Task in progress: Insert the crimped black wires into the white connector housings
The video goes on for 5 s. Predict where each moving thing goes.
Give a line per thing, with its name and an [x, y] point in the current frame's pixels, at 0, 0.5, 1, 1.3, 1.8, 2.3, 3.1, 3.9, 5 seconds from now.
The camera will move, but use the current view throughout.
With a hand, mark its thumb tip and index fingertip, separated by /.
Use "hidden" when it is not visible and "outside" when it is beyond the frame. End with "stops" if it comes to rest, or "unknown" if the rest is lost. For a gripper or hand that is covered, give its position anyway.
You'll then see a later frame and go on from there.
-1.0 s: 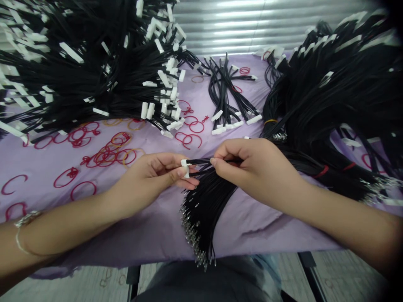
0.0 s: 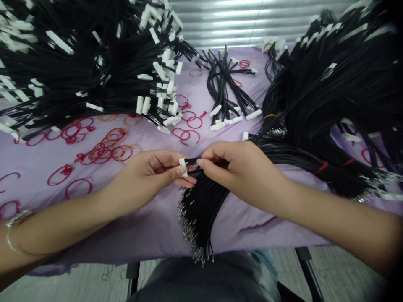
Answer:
white connector housing with black wires: [183, 166] [184, 169] [185, 169] [184, 168] [184, 169] [184, 169] [172, 150] [179, 160] [182, 166]
crimped black wire: [196, 164] [195, 166] [196, 166] [207, 157] [196, 165] [192, 165] hidden hidden hidden
crimped black wire: hidden hidden hidden hidden hidden hidden hidden [200, 158] [191, 166]
left hand: [195, 170]/[197, 170] [193, 172]/[197, 175] [195, 172]/[198, 177] [194, 170]/[198, 173] [194, 171]/[199, 174] [196, 171]/[196, 173] [183, 149]/[179, 151] [189, 163]/[191, 164] [194, 171]/[195, 171]
right hand: [204, 162]/[206, 173] [201, 166]/[202, 175] [202, 165]/[202, 175] [214, 153]/[216, 162] [204, 163]/[204, 172] [196, 162]/[198, 168] [206, 170]/[206, 171] [206, 158]/[209, 168] [196, 164]/[196, 171]

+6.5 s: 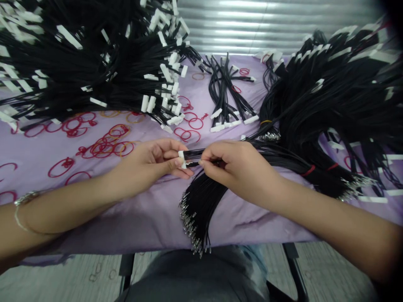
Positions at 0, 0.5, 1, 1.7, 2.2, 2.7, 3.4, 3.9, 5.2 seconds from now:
white connector housing with black wires: [182, 159] [182, 161] [183, 162] [184, 163] [183, 164] [183, 163] [177, 152] [181, 160] [181, 150]
left hand: [191, 161]/[189, 154] [191, 162]/[190, 156] [194, 164]/[189, 156] [194, 165]/[191, 158] [193, 168]/[191, 159] [193, 166]/[190, 158] [186, 152]/[184, 148] [189, 163]/[187, 155] [183, 158]/[189, 137]
right hand: [203, 162]/[205, 168] [200, 164]/[202, 170] [201, 167]/[202, 172] [203, 167]/[204, 176] [200, 169]/[204, 177] [196, 165]/[197, 171] [206, 167]/[205, 170] [196, 169]/[195, 168] [202, 179]/[199, 176]

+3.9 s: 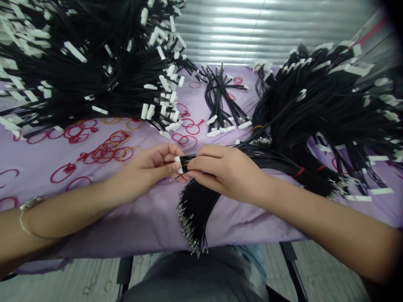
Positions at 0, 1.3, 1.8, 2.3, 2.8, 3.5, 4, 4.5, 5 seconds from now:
white connector housing with black wires: [179, 164] [178, 155] [183, 160] [177, 153] [177, 160] stops
left hand: [186, 167]/[184, 159] [181, 162]/[186, 143] [185, 171]/[194, 152] [183, 154]/[184, 158] [186, 159]/[184, 161] [186, 160]/[186, 164] [187, 161]/[186, 165] stops
right hand: [193, 173]/[192, 172] [199, 182]/[196, 179] [198, 181]/[193, 179] [201, 172]/[203, 176] [201, 168]/[200, 173] [199, 167]/[201, 173] [199, 168]/[200, 176] stops

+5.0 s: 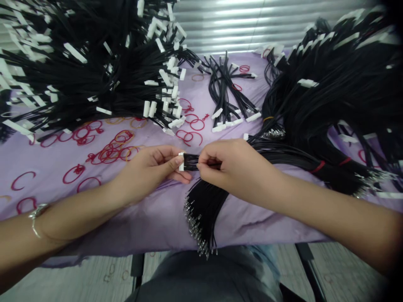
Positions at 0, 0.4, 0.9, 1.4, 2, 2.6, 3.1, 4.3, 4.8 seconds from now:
left hand: [193, 160]/[192, 164] [191, 160]/[191, 163] [192, 159]/[191, 163] [191, 159]/[189, 163] [191, 159]/[190, 162] [193, 160]/[191, 164] [190, 161]/[191, 164] [190, 161]/[192, 164] [201, 168]/[194, 169]
right hand: [204, 166]/[205, 175] [204, 166]/[206, 174] [204, 167]/[206, 176] [203, 166]/[205, 174] [201, 164]/[202, 170] [202, 165]/[204, 173] [200, 165]/[202, 173] [195, 167]/[197, 174] [192, 170]/[193, 173]

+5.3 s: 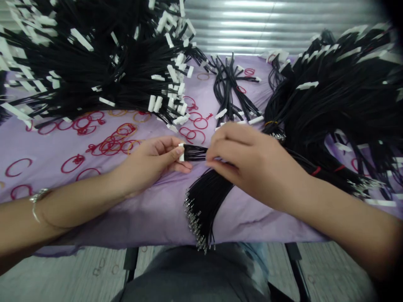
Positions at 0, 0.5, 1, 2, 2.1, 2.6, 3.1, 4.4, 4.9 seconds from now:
white connector housing with black wires: [181, 153] [182, 154] [183, 156] [186, 158] [185, 158] [185, 160] [184, 158] [184, 158] [186, 161]
crimped black wire: hidden [195, 182] [199, 159] [199, 161] [198, 160] [193, 162] hidden hidden hidden
left hand: [191, 150]/[191, 153] [192, 151]/[190, 156] [194, 154]/[193, 159] [195, 158]/[195, 161] [196, 159]/[194, 161] [195, 161]/[197, 164] [194, 157]/[194, 161] [195, 157]/[196, 161] [197, 159]/[196, 165]
right hand: [208, 164]/[207, 165] [202, 178]/[194, 178] [205, 163]/[207, 169] [206, 163]/[206, 169] [205, 162]/[205, 169] [197, 162]/[199, 169] [207, 161]/[203, 160] [199, 160]/[200, 162] [198, 161]/[200, 163]

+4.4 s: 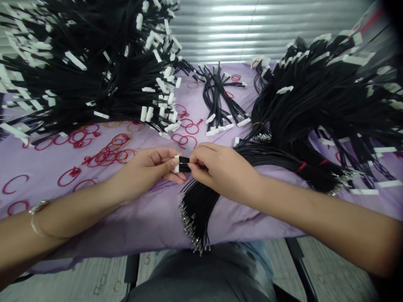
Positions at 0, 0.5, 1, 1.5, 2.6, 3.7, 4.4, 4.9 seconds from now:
white connector housing with black wires: [176, 164] [178, 166] [174, 157] [174, 154] [176, 164] [179, 166] [173, 157] [174, 158]
crimped black wire: hidden hidden hidden [192, 194] [194, 160] [189, 164] [193, 156] [190, 155]
left hand: [186, 162]/[188, 166] [188, 164]/[188, 170] [182, 154]/[183, 158] [181, 153]/[181, 154] [183, 160]/[186, 167] [187, 164]/[187, 166] [183, 155]/[184, 158] [182, 155]/[185, 159]
right hand: [191, 165]/[193, 166] [191, 165]/[193, 167] [203, 172]/[203, 174] [197, 188]/[198, 187] [199, 160]/[204, 168] [195, 162]/[195, 166] [196, 158]/[196, 161] [195, 158]/[196, 159]

